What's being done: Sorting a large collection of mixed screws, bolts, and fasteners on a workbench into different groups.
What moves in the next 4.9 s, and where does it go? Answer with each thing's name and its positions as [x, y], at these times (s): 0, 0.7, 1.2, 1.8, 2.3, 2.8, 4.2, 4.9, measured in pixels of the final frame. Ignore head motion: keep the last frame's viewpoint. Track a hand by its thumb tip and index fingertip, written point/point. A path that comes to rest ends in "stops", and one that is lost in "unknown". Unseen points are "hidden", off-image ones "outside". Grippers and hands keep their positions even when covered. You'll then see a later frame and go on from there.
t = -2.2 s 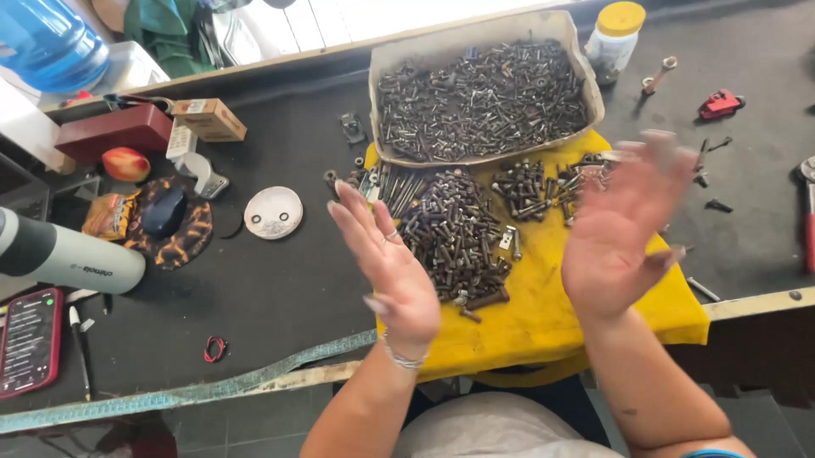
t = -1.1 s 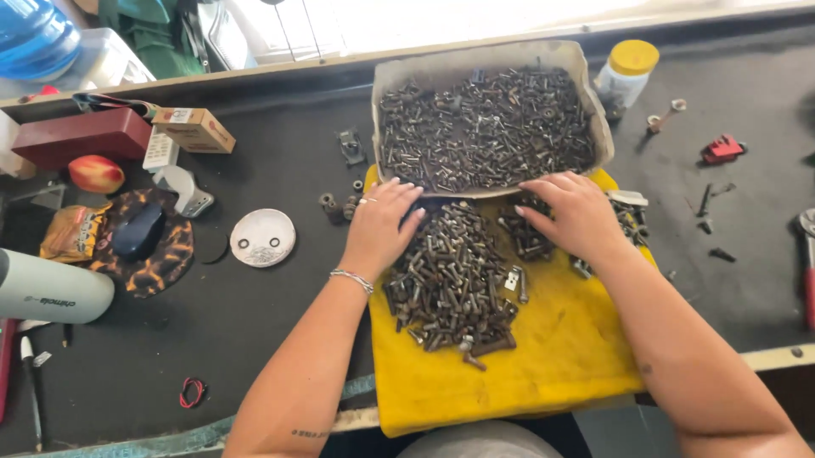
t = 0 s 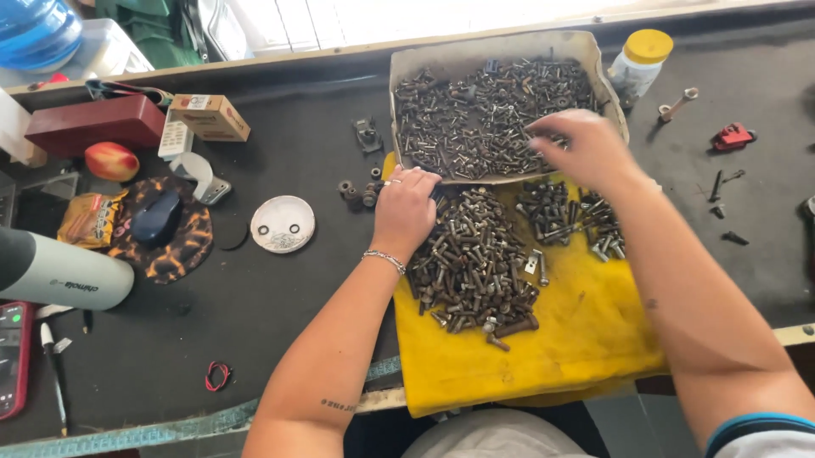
small metal bolt: hidden hidden [536, 186] [517, 222] [530, 220] [634, 190] hidden hidden
left hand: [426, 196]/[440, 178] [428, 195]/[439, 178] [453, 187]/[448, 165] [521, 232]/[518, 214] [523, 240]/[517, 220] [492, 216]/[484, 194] [417, 185]/[424, 166] [439, 187]/[438, 171]
right hand: [535, 145]/[532, 130] [463, 170]/[461, 162] [542, 184]/[541, 177] [524, 225]/[522, 219] [536, 217]/[530, 211] [638, 196]/[641, 197] [558, 184]/[561, 171] [555, 189]/[559, 176]

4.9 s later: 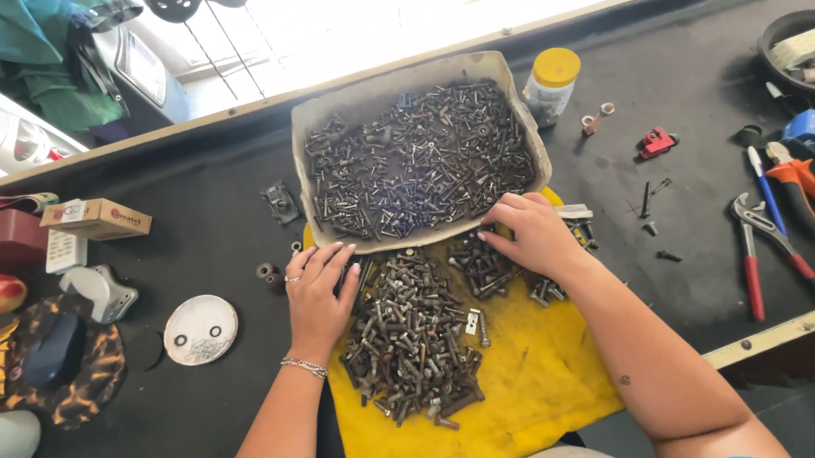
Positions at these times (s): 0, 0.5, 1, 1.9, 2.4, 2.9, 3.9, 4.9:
left hand: [356, 266]/[353, 248] [367, 270]/[353, 250] [353, 182]/[336, 163] [365, 199]/[348, 172] [364, 199]/[349, 176] [350, 202]/[351, 185] [349, 197]/[347, 171] [345, 195]/[347, 175]
right hand: [482, 238]/[485, 224] [487, 238]/[487, 223] [486, 239]/[486, 223] [485, 234]/[482, 221] [490, 235]/[487, 222] [490, 232]/[489, 223] [510, 144]/[500, 147] [429, 287]/[426, 276]

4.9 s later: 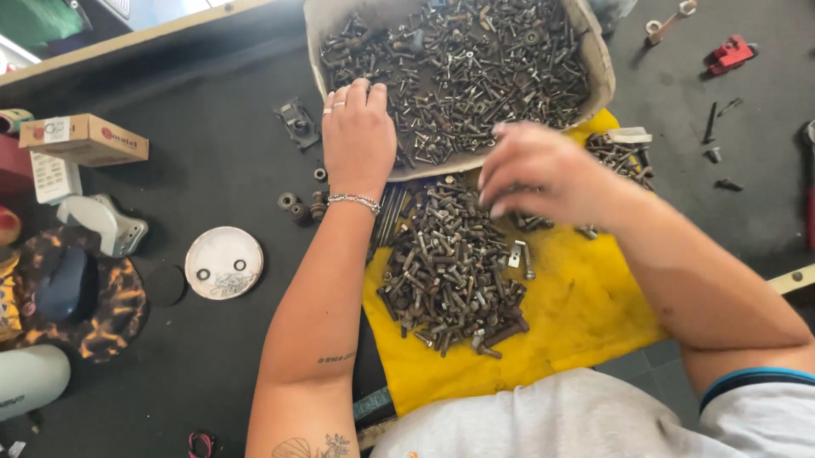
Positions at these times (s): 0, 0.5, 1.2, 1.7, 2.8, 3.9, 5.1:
short dark bolt: hidden hidden hidden hidden [518, 105] [454, 186] hidden
left hand: [377, 111]/[379, 87] [378, 112]/[379, 90] [383, 115]/[383, 101] [380, 115]/[381, 108] [380, 115]/[381, 110] [384, 114]/[380, 108] [428, 151]/[401, 113]
right hand: [489, 214]/[486, 202] [465, 252]/[456, 233] [594, 78]/[589, 81] [520, 105]/[506, 90] [520, 113]/[522, 99] [457, 201]/[459, 193] [531, 104]/[526, 89]

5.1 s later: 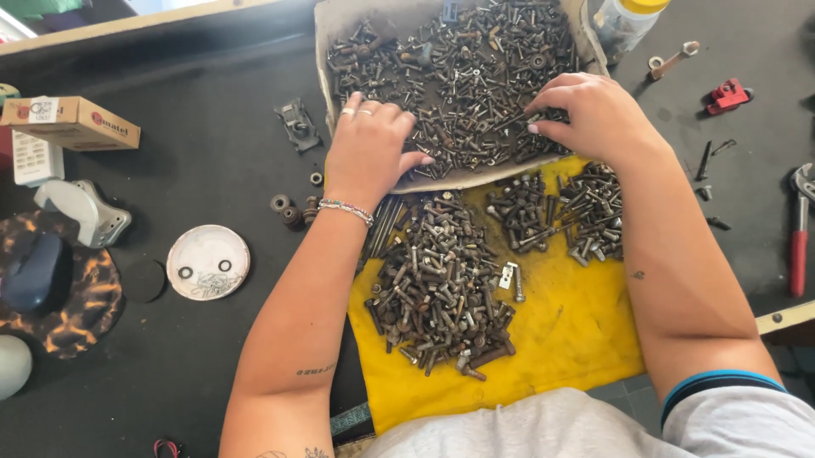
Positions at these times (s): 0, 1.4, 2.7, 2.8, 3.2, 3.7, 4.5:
left hand: [429, 165]/[405, 125] [426, 144]/[433, 142] [438, 138]/[455, 118] [436, 137]/[454, 117] [436, 137]/[451, 118] stops
right hand: [534, 128]/[531, 113] [510, 134]/[502, 117] [630, 166]/[625, 156] [625, 145]/[625, 140] [602, 100]/[598, 87] [564, 89]/[553, 73] [568, 96]/[547, 67]

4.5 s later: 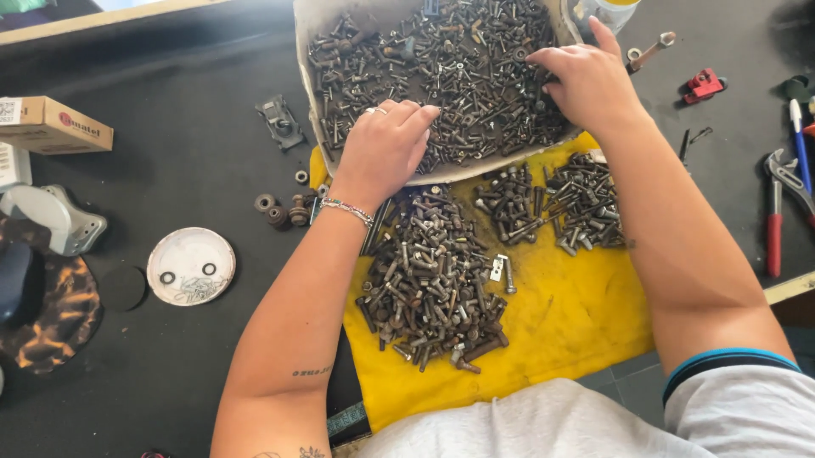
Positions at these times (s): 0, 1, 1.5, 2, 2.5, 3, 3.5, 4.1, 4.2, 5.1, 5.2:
dark metal screw: [541, 76] [600, 179] hidden hidden hidden hidden hidden hidden hidden hidden hidden
right hand: [553, 89]/[532, 60] [605, 193]/[595, 180] [621, 148]/[617, 136] [568, 110]/[557, 101] [582, 109]/[557, 117] [622, 175]/[612, 182] [553, 201]/[556, 191] [560, 206]/[553, 200] [562, 211]/[554, 204] [553, 215]/[552, 200] [552, 214]/[550, 200]

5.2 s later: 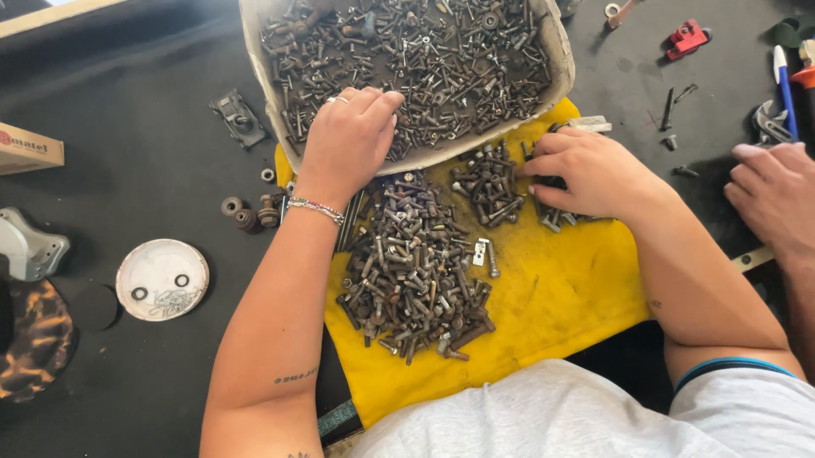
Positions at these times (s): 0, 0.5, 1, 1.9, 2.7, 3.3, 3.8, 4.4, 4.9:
left hand: [391, 117]/[398, 99] [390, 117]/[398, 98] [391, 118]/[400, 102] [390, 120]/[398, 103] [374, 123]/[371, 94] [382, 124]/[384, 105] [382, 122]/[383, 102] stops
right hand: [531, 191]/[530, 176] [533, 199]/[528, 183] [523, 196]/[524, 171] [535, 144]/[534, 126] [528, 146]/[527, 125] [529, 148]/[526, 125] [528, 146]/[526, 126] [483, 3]/outside outside

